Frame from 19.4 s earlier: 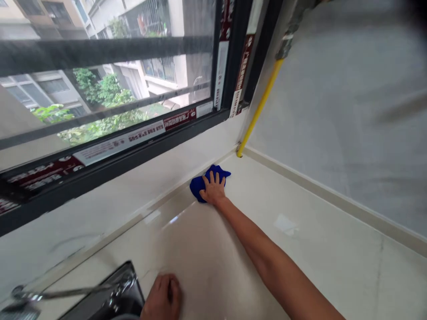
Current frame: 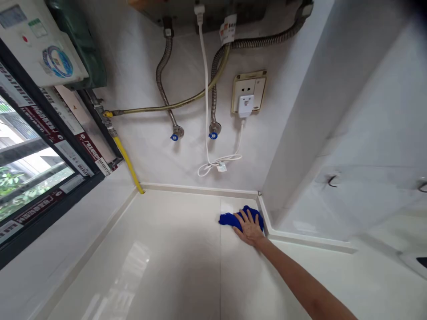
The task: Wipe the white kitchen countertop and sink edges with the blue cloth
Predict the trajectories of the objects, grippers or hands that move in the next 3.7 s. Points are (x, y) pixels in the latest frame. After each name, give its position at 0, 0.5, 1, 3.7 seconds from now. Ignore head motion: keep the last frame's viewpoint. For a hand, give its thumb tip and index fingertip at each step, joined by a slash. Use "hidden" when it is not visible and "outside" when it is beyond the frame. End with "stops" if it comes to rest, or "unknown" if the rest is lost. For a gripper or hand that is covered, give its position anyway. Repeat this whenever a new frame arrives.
blue cloth: (243, 220) (242, 209) (185, 237) hidden
right hand: (235, 227)/(235, 215) (231, 212)/(235, 203) (174, 249)/(176, 235) unknown

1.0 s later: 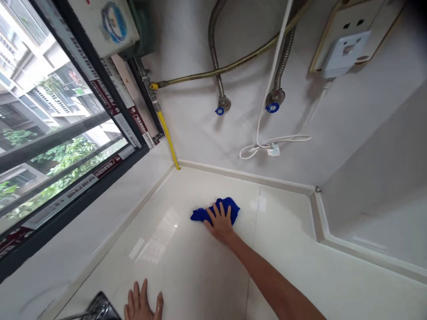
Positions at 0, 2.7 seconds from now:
blue cloth: (216, 212) outside
right hand: (205, 220)/(207, 209) outside

